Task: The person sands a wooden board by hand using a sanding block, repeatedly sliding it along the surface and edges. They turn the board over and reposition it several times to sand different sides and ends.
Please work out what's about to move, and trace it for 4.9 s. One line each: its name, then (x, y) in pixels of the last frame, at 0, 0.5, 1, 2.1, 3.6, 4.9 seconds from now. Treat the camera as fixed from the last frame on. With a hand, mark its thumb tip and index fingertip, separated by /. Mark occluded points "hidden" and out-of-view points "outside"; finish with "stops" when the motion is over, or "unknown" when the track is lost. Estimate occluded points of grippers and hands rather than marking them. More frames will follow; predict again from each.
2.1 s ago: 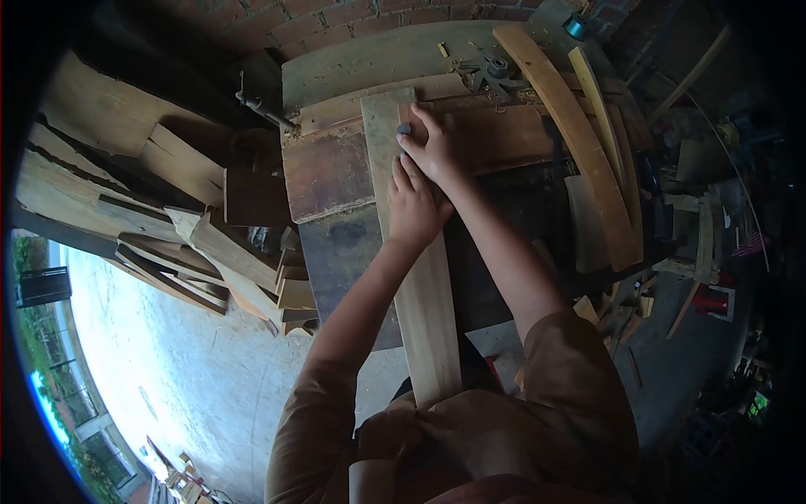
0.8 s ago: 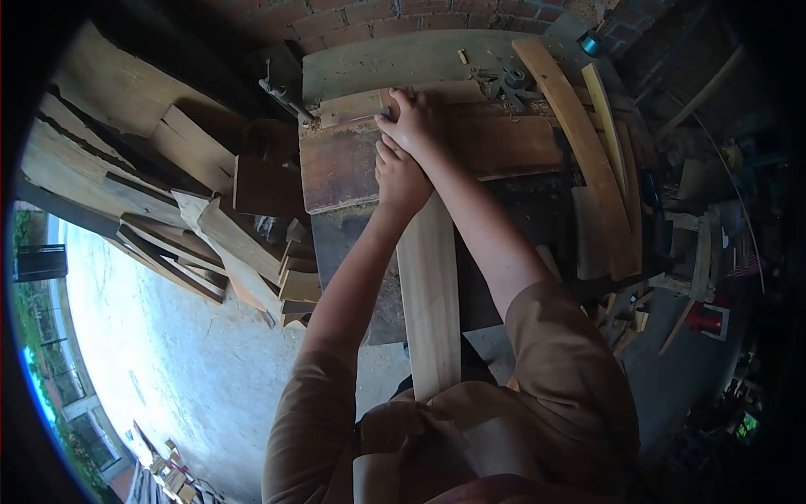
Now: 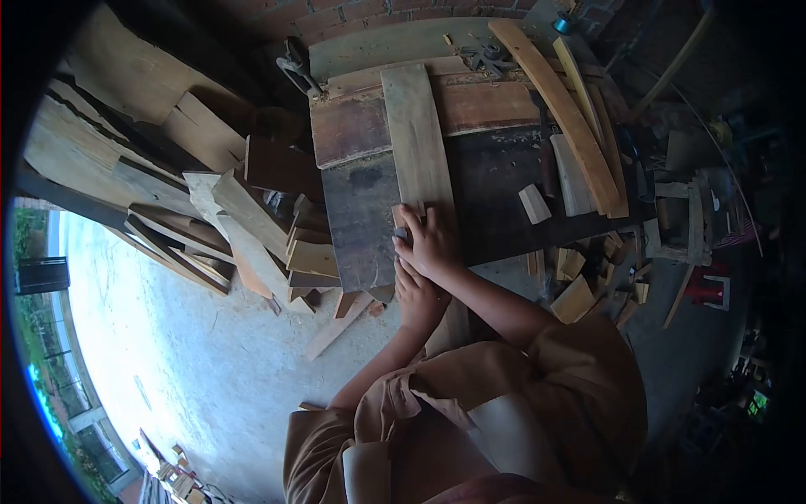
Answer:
wooden hand plane (smoothing block): (418, 252) (381, 92) (428, 286) (416, 138) (443, 258) (444, 278)
left hand: (447, 282)/(401, 257) (409, 126)/(368, 92) (452, 310)/(413, 292) (431, 164)/(399, 141) (475, 296)/(431, 266) (473, 310)/(431, 283)
right hand: (398, 240)/(404, 208) (365, 82)/(376, 64) (409, 270)/(413, 237) (399, 127)/(408, 100) (429, 250)/(434, 216) (430, 270)/(434, 239)

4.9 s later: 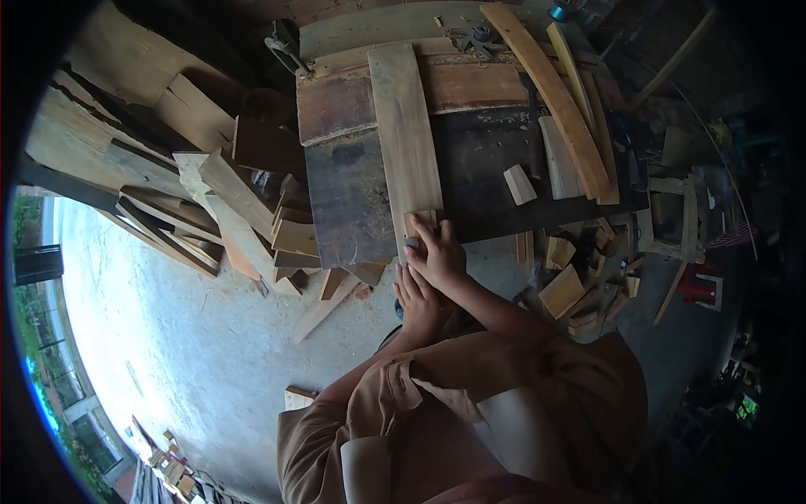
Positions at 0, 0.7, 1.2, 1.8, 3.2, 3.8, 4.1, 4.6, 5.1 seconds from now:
wooden hand plane (smoothing block): (423, 256) (382, 65) (415, 259) (414, 268) (434, 255) stops
left hand: (453, 291)/(410, 261) (412, 96)/(369, 66) (447, 298)/(401, 266) (413, 309)/(406, 284) (394, 139)/(380, 151) (381, 165)/(375, 147) outside outside outside
right hand: (409, 247)/(413, 215) (369, 58)/(378, 39) (398, 250)/(401, 217) (397, 248)/(401, 216) (421, 243)/(426, 209) (416, 242)/(419, 208) stops

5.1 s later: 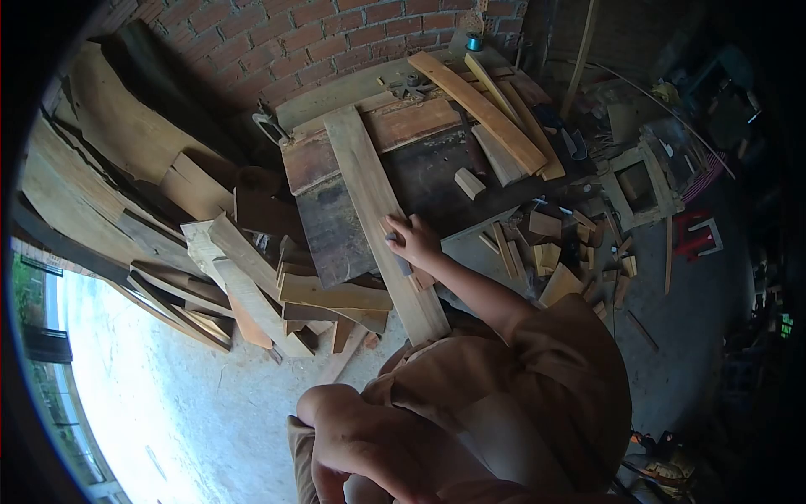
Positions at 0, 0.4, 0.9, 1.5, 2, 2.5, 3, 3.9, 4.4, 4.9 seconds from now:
wooden hand plane (smoothing block): (408, 255) (408, 252) (381, 170) (363, 136) (395, 249) (342, 126) (380, 238) (329, 126) (394, 276) (346, 143)
left hand: outside/(423, 503) (417, 279)/(378, 230) (410, 192)/(358, 169) (392, 154)/(344, 143) (430, 275)/(374, 256) (364, 139)/(324, 129) (413, 259)/(358, 243) (350, 140)/(313, 131) (427, 297)/(369, 280) (372, 155)/(330, 149)
right hand: (390, 244)/(389, 218) (389, 242)/(389, 217) (365, 167)/(368, 146) (350, 136)/(352, 117) (381, 248)/(378, 220) (330, 122)/(336, 105) (365, 236)/(364, 210) (319, 121)/(326, 104) (376, 270)/(373, 241) (333, 140)/(338, 122)

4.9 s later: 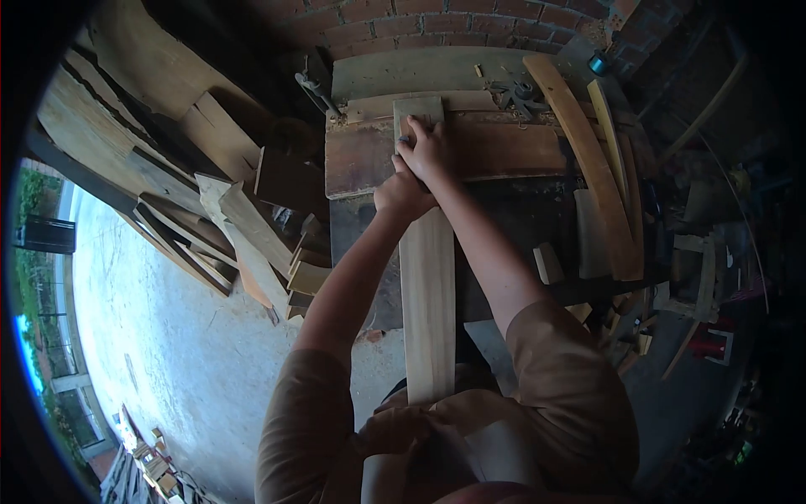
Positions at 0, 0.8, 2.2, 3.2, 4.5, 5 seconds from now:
wooden hand plane (smoothing block): (416, 155) (440, 321) (444, 337) (425, 189) (426, 293) (427, 177)
left hand: (447, 191)/(391, 157) (468, 361)/(417, 318) (470, 373)/(424, 333) (455, 232)/(399, 192) (450, 336)/(398, 292) (462, 221)/(405, 182)
right hand: (398, 143)/(412, 118) (429, 314)/(438, 283) (435, 329)/(447, 298) (411, 179)/(423, 146) (413, 286)/(424, 251) (414, 168)/(427, 138)

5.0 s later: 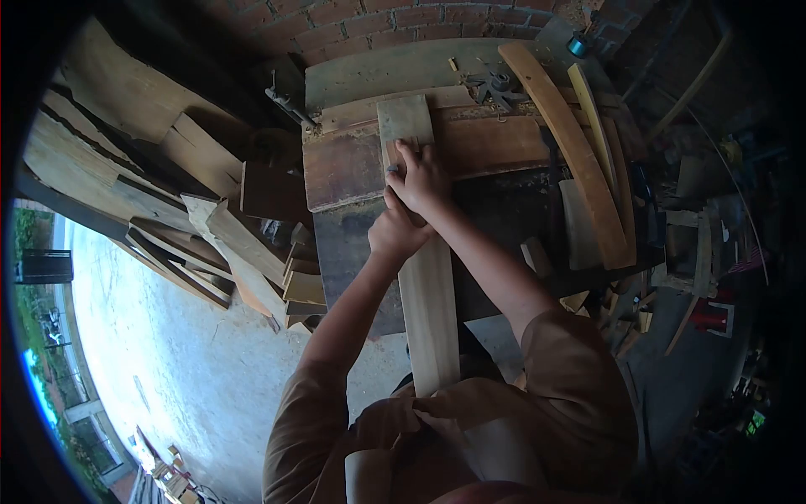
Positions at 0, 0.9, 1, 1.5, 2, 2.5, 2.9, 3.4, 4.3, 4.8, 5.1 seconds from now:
wooden hand plane (smoothing block): (405, 183) (433, 332) (432, 323) (412, 119) (422, 226) (433, 257) (409, 91) (432, 329) (420, 322) (393, 167) (422, 332)
left hand: (444, 225)/(384, 190) (459, 365)/(406, 326) (460, 363)/(407, 323) (437, 155)/(391, 133) (450, 269)/(395, 233) (462, 303)/(406, 262) (434, 122)/(391, 106) (462, 369)/(409, 329) (460, 356)/(398, 321) (433, 208)/(377, 185) (460, 366)/(404, 329)
right hand: (391, 175)/(402, 143) (419, 320)/(429, 289) (417, 317)/(428, 285) (397, 105)/(412, 83) (404, 216)/(413, 181) (416, 249)/(427, 215) (395, 85)/(407, 65) (420, 327)/(426, 295) (403, 320)/(410, 281) (377, 163)/(383, 128) (410, 326)/(411, 295)

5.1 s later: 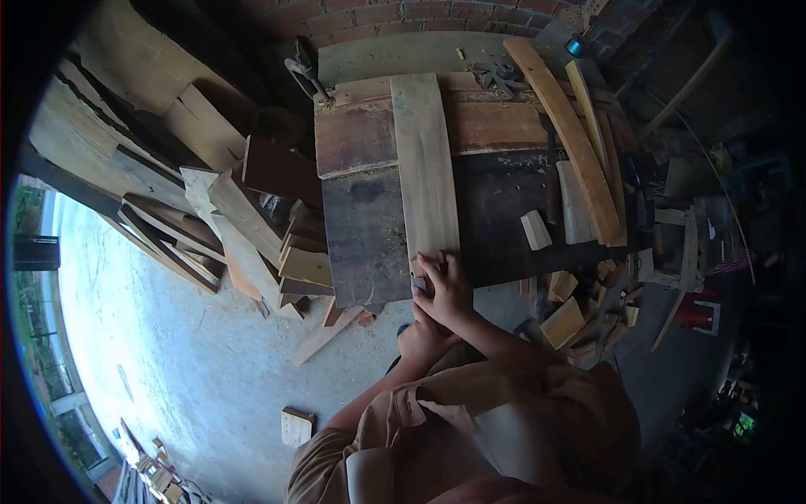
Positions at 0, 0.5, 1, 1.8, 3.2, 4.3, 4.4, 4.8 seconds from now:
wooden hand plane (smoothing block): (429, 296) (415, 88) (438, 288) (442, 295) (444, 172) (453, 312) (451, 316) (450, 295)
long pale wooden board: (429, 212) (429, 212) (429, 212) (429, 212) (430, 133) (436, 238) (433, 239) (427, 228)
left hand: (465, 332)/(411, 295) (440, 120)/(397, 103) (462, 331)/(418, 295) (466, 334)/(417, 293) (424, 199)/(414, 207) (427, 322)/(426, 329) (424, 324)/(424, 331) (418, 310)/(424, 321)
right hand: (418, 289)/(421, 256) (399, 84)/(415, 62) (422, 281)/(437, 248) (426, 290)/(439, 252) (428, 152)/(441, 122) (440, 288)/(455, 256) (434, 292)/(450, 259) (431, 275)/(444, 240)

